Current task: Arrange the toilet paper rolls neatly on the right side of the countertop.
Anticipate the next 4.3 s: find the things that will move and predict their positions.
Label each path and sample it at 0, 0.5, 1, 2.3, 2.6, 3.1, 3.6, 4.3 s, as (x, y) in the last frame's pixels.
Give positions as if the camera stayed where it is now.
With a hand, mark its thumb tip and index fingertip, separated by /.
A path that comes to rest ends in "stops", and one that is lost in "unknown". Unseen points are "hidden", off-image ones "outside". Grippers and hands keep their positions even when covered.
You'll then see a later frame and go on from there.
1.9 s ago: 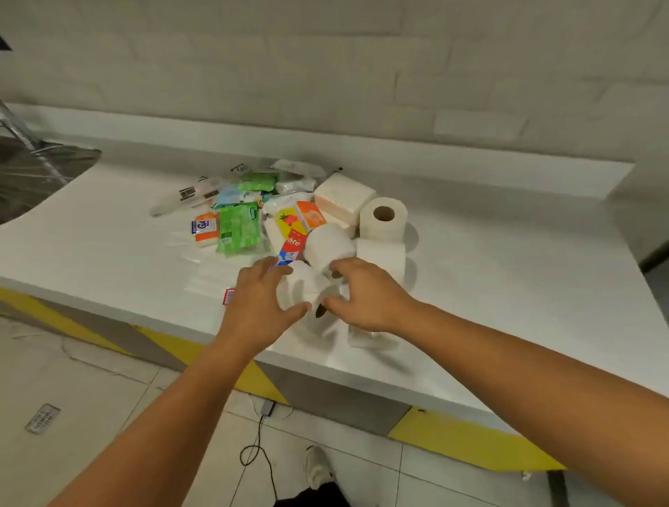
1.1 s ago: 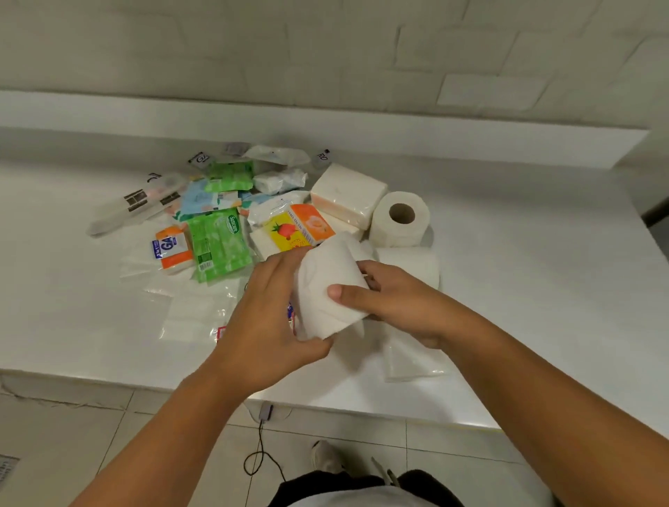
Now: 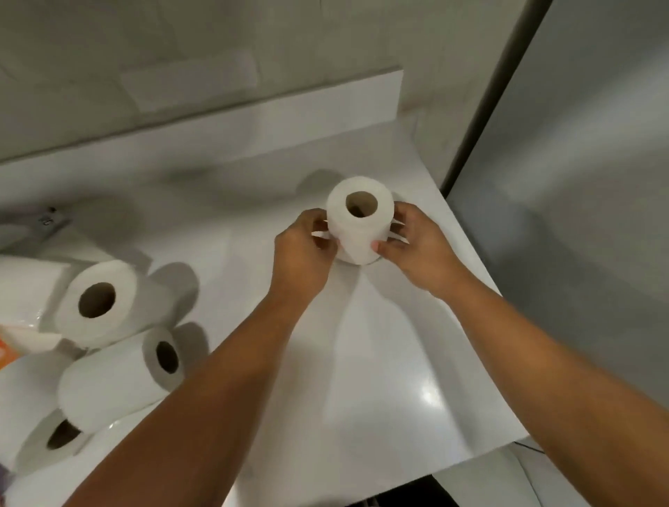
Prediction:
white toilet paper roll: (360, 218) (376, 137) (369, 117) stops
white toilet paper roll: (120, 378) (120, 378) (120, 378) (120, 378) (120, 378) (129, 379) (198, 306) (381, 190)
left hand: (335, 238)/(330, 218) (385, 148)/(361, 125) (375, 127)/(353, 107) (143, 258)/(135, 234) (109, 367)/(102, 331) (98, 410)/(108, 337) (173, 354)/(157, 272) (364, 207)/(353, 174)
right hand: (369, 243)/(382, 207) (394, 151)/(397, 132) (386, 125)/(389, 113) (177, 280)/(186, 239) (99, 378)/(124, 303) (140, 407)/(127, 334) (204, 344)/(221, 282) (397, 210)/(400, 183)

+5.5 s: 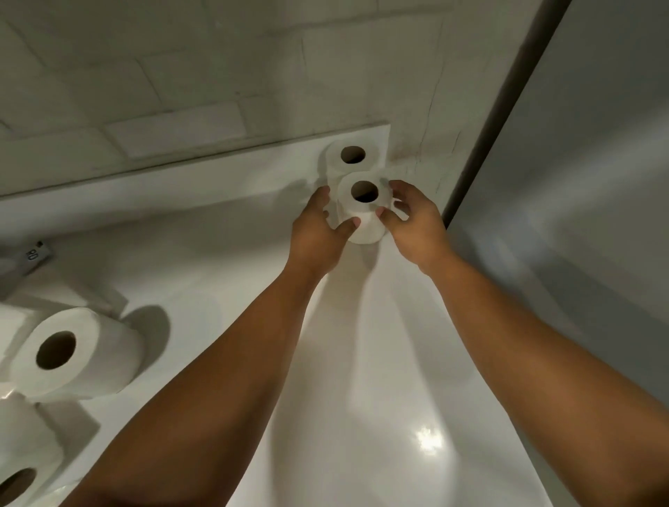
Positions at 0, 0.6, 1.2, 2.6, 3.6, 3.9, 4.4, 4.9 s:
white toilet paper roll: (75, 353) (75, 353) (80, 352) (286, 270) (351, 124) stops
left hand: (358, 217)/(330, 185) (159, 286)/(148, 253) (46, 414)/(40, 362) (246, 281)/(237, 247) (342, 143)/(330, 105) (335, 141)/(326, 99) (328, 148)/(312, 107) (213, 225)/(199, 184)
right hand: (376, 207)/(385, 185) (198, 277)/(205, 240) (64, 390)/(70, 345) (283, 305)/(294, 246) (372, 132)/(370, 104) (366, 130)/(367, 104) (365, 137)/(378, 111) (252, 206)/(255, 165)

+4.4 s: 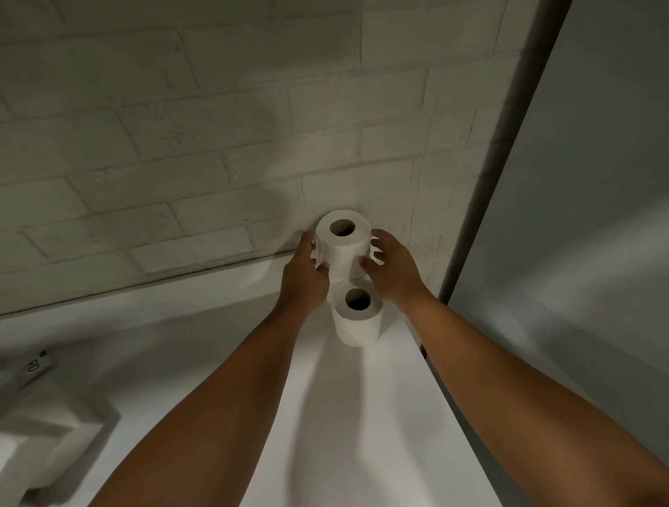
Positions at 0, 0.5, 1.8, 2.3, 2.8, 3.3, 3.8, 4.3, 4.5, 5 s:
white toilet paper roll: outside outside outside outside (316, 390) (356, 277) (356, 278) (362, 279) stops
left hand: (325, 263)/(311, 230) (221, 352)/(213, 315) outside outside (280, 442)/(268, 383) (360, 309)/(336, 265) (362, 307)/(341, 272) (352, 305)/(321, 267) (325, 315)/(298, 277) (120, 458)/(119, 417)
right hand: (357, 255)/(367, 232) (258, 334)/(262, 298) outside outside/(132, 493) (330, 421)/(330, 370) (373, 299)/(386, 266) (373, 296)/(380, 269) (377, 290)/(387, 256) (357, 294)/(363, 257) (143, 428)/(135, 381)

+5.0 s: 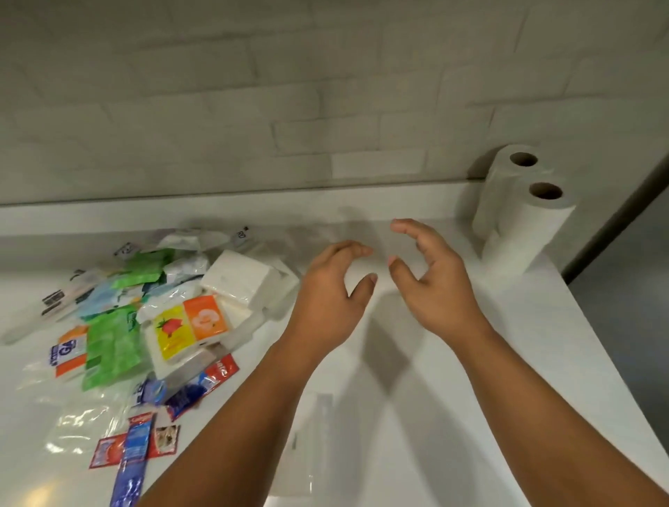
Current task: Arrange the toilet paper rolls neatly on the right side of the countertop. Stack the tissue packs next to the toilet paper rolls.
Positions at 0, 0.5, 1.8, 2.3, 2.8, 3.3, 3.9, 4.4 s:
white tissue pack: (300, 450) (300, 450) (353, 351) (411, 273) (422, 224) (422, 222) (417, 228) (417, 228)
left hand: (372, 276)/(371, 251) (273, 398)/(277, 369) (323, 353)/(313, 331) (396, 281)/(392, 273) (412, 237)/(404, 236) (411, 233)/(401, 232) (332, 251)/(327, 234) (229, 272)/(223, 254)
right hand: (394, 259)/(393, 226) (289, 392)/(292, 353) (374, 353)/(373, 346) (436, 278)/(433, 274) (442, 238)/(440, 231) (432, 228)/(449, 220) (361, 254)/(366, 242) (260, 285)/(281, 274)

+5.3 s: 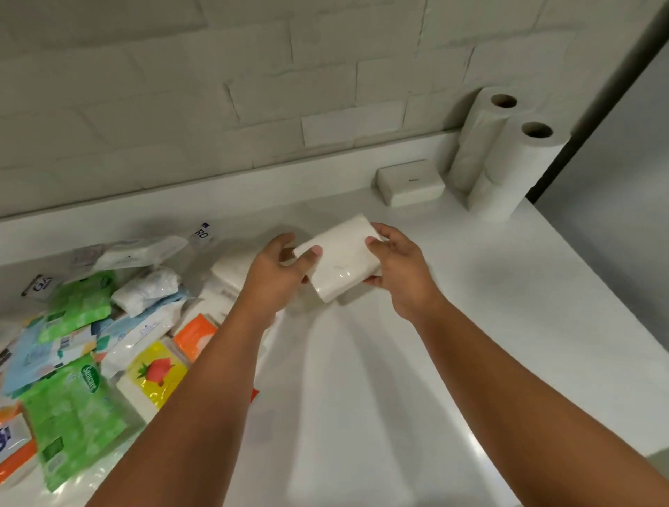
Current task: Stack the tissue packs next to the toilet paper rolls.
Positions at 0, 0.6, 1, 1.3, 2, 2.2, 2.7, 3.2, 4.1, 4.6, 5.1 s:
white tissue pack: (410, 183) (410, 183) (410, 183) (410, 183) (410, 183) (410, 183) (440, 199) (436, 208) (437, 208) (429, 200) (429, 200)
white tissue pack: (340, 257) (431, 211) (429, 175) (422, 168) (425, 164) (427, 165) (433, 168) (426, 170) (431, 167) stops
white tissue pack: (234, 272) (234, 272) (234, 272) (234, 272) (234, 272) (234, 272) (234, 272) (234, 272) (234, 272) (234, 272) (274, 271)
left hand: (316, 245)/(296, 234) (415, 200)/(404, 207) (411, 174)/(405, 181) (404, 159)/(398, 168) (418, 171)/(410, 177) (408, 170)/(417, 177) (414, 167)/(420, 185) (437, 174)/(408, 179) (433, 172)/(402, 175) (395, 191)/(384, 182) (284, 275)/(240, 249)
right hand: (368, 242)/(367, 228) (444, 210)/(448, 211) (448, 184)/(444, 182) (441, 167)/(439, 175) (440, 171)/(432, 183) (438, 174)/(431, 183) (449, 166)/(444, 173) (445, 156)/(436, 174) (447, 167)/(440, 170) (421, 189)/(414, 174) (295, 266)/(305, 252)

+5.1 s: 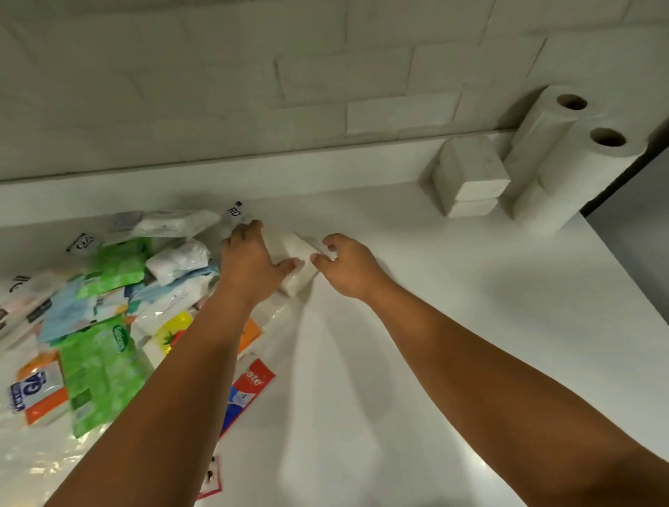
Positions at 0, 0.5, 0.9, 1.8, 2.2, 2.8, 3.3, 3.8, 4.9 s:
white tissue pack: (291, 256) (284, 252) (348, 236) (474, 241) (469, 237) (467, 237) (488, 228) stops
white tissue pack: (270, 312) (270, 312) (270, 312) (270, 312) (270, 312) (270, 312) (270, 312) (270, 312) (294, 280)
left hand: (300, 262)/(259, 230) (282, 267)/(259, 219) (337, 240)/(312, 222) (478, 236)/(467, 254) (485, 229)/(470, 217) (488, 224)/(475, 212) (443, 244)/(435, 225) (265, 305)/(261, 283) (273, 274)/(266, 270)
right hand: (312, 255)/(324, 241) (291, 258)/(305, 251) (359, 252)/(365, 236) (508, 238)/(499, 240) (504, 225)/(493, 207) (506, 220)/(496, 200) (477, 234)/(474, 210) (289, 346)/(297, 298) (291, 331)/(332, 271)

